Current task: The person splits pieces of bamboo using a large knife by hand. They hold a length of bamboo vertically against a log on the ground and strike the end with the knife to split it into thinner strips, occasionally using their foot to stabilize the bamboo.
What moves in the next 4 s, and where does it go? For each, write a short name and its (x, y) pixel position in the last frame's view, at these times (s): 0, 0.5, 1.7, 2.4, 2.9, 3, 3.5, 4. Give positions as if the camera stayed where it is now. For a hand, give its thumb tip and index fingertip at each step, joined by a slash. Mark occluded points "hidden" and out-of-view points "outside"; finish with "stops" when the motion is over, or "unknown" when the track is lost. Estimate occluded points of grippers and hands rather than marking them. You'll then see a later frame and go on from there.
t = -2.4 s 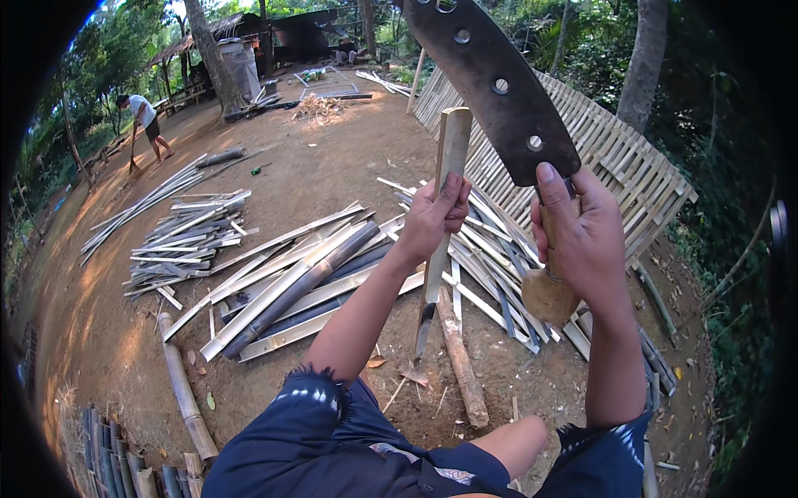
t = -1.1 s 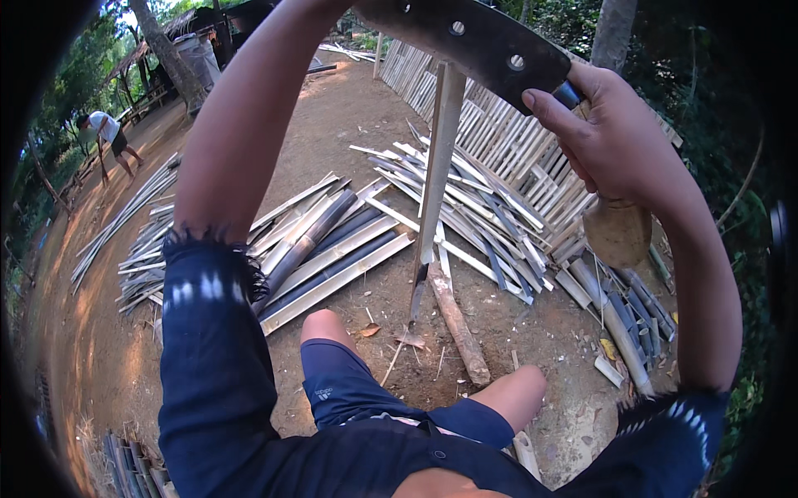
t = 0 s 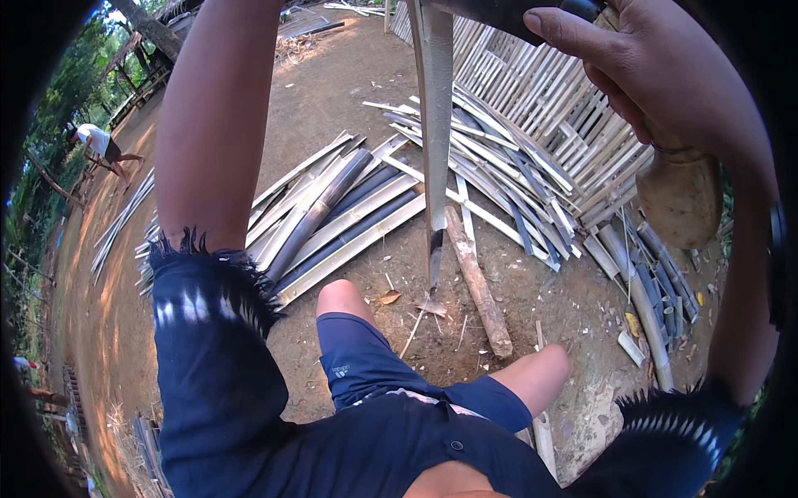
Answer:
large knife with holes in the blade and a wooden handle: (549, 17) (604, 118) (426, 199) (475, 200) (466, 224) (474, 216) (430, 207) (422, 210)
long bamboo slat with dark skin: (435, 137) (427, 142) (405, 120) (455, 207) (477, 192) (482, 187) (437, 162) (416, 143)
long thin bamboo strip: hidden hidden (366, 96) (452, 141) (488, 165) (497, 155) (413, 177) (377, 132)
left hand: outside outside/(398, 3) (401, 99)/(399, 98) (287, 160)/(295, 158) (332, 241)/(338, 242) (347, 241)/(346, 242) (423, 90)/(392, 80) (371, 93)/(381, 104)
right hand: outside/(566, 37) (514, 50)/(521, 55) (448, 223)/(449, 219) (478, 225)/(494, 224) (475, 247)/(482, 247) (479, 237)/(487, 240) (445, 229)/(449, 226) (436, 228)/(438, 225)

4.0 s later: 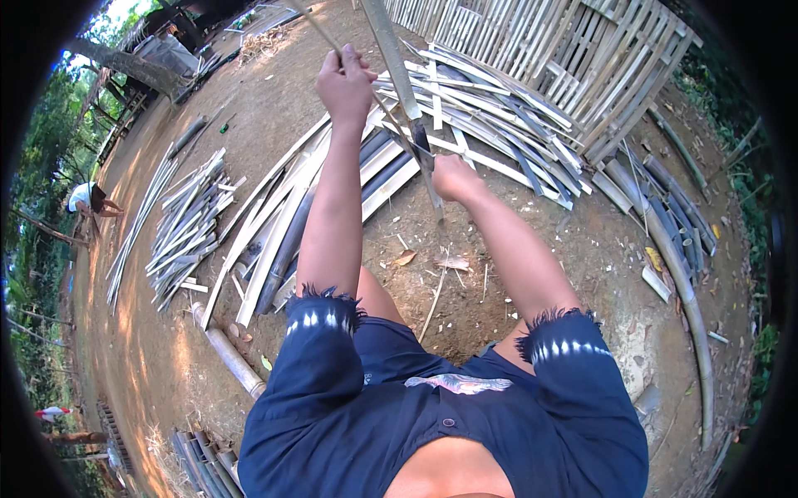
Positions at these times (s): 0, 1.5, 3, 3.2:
large knife with holes in the blade and a wooden handle: (424, 159) (411, 149) (461, 192) (457, 197)
long bamboo slat with dark skin: (405, 93) (412, 108) (475, 123) (456, 126)
long thin bamboo strip: (362, 81) (357, 111) (342, 164) (344, 172)
left hand: (349, 47)/(362, 56) (336, 65)/(343, 75) (280, 132)/(253, 155) (386, 25)/(323, 22)
right hand: (441, 174)/(443, 172) (426, 170)/(433, 160) (473, 218)/(478, 211) (469, 220)/(473, 216)

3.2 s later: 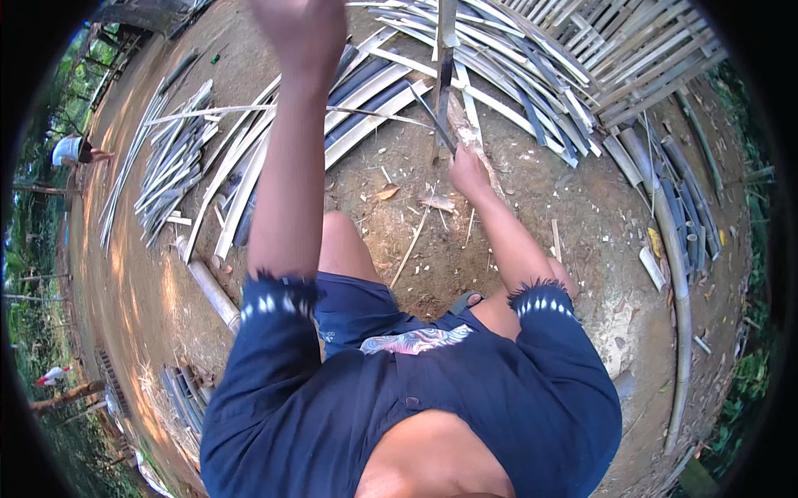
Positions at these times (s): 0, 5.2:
large knife with holes in the blade and a wooden handle: (441, 132) (431, 151)
long bamboo slat with dark skin: (446, 56) (371, 73)
right hand: (452, 159)/(458, 154) (439, 179)/(440, 190)

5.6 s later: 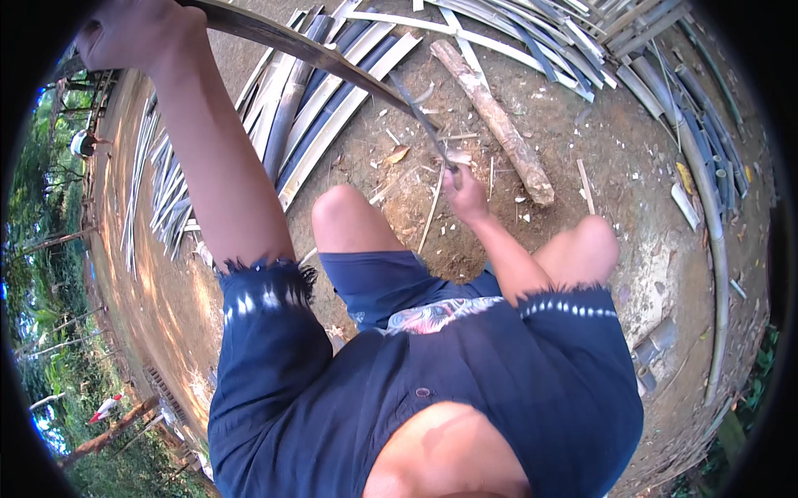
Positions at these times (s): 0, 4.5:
large knife with holes in the blade and a wooden handle: (431, 134) (469, 174)
right hand: (439, 161)/(447, 165) (469, 188)/(481, 193)

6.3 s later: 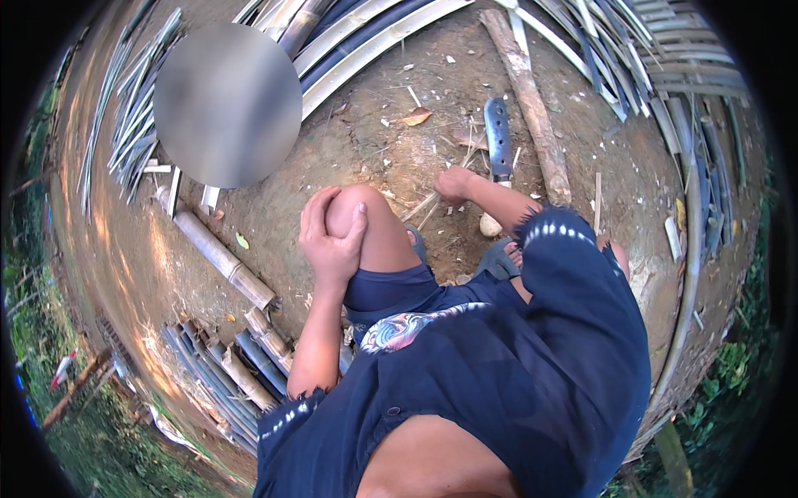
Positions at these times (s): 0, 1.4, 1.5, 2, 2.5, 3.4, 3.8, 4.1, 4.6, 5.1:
long thin bamboo strip: (426, 202) (325, 276) (290, 306) (278, 390) (138, 362) hidden hidden hidden hidden hidden
thin pale bamboo sliver: (430, 213) (382, 244) (347, 222) (214, 346) (155, 417) hidden hidden hidden hidden hidden
left hand: (362, 208)/(337, 192) (337, 271)/(304, 266) (360, 237)/(307, 221) (389, 242)/(363, 231) (165, 424)/(164, 426) (327, 335)/(344, 299) (373, 280)/(392, 253) (357, 269)/(363, 238) (323, 321)/(319, 301) (266, 243)/(279, 232)
right hand: (448, 202)/(451, 191) (397, 188)/(416, 172) (380, 184)/(393, 168) (409, 151)/(391, 117) (591, 190)/(607, 159) (638, 309)/(622, 295) (636, 348)/(630, 334) (643, 354)/(633, 329) (649, 321)/(642, 305) (648, 316)/(643, 306)

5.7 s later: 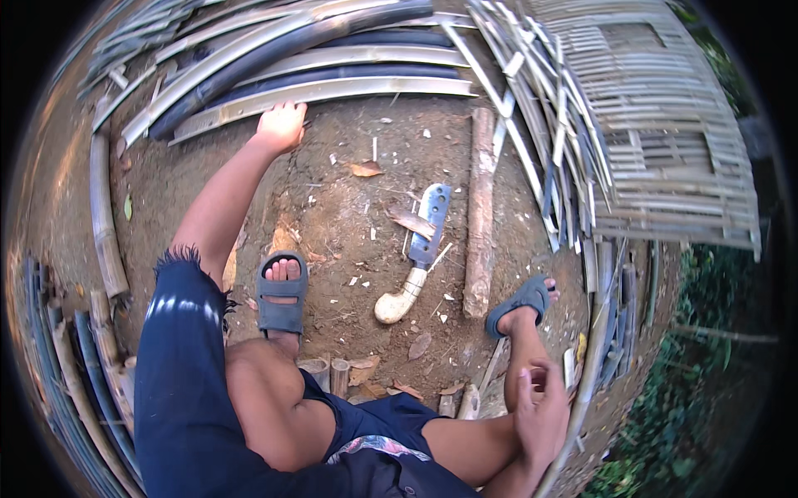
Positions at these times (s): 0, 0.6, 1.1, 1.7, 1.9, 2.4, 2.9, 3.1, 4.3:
large knife with holes in the blade and a wooden handle: (423, 244) (423, 244) (423, 244) (423, 244) (423, 244) (423, 244) (423, 244) (422, 246) (524, 241)
wide dark half-split bamboo length: (324, 91) (313, 105) (288, 141) outside outside outside (327, 62) (337, 112) outside
left hand: (300, 132)/(297, 111) (249, 124)/(252, 114) (247, 139)/(247, 143) (221, 64)/(196, 63) (430, 16)/outside unknown
right hand: (527, 374)/(538, 365) (460, 340)/(470, 328) (452, 347)/(464, 332) (296, 214)/(401, 99) (299, 141)/(407, 86) (303, 140)/(429, 55) (407, 291)/(419, 299) (412, 282)/(428, 285) (475, 286)/(472, 284)

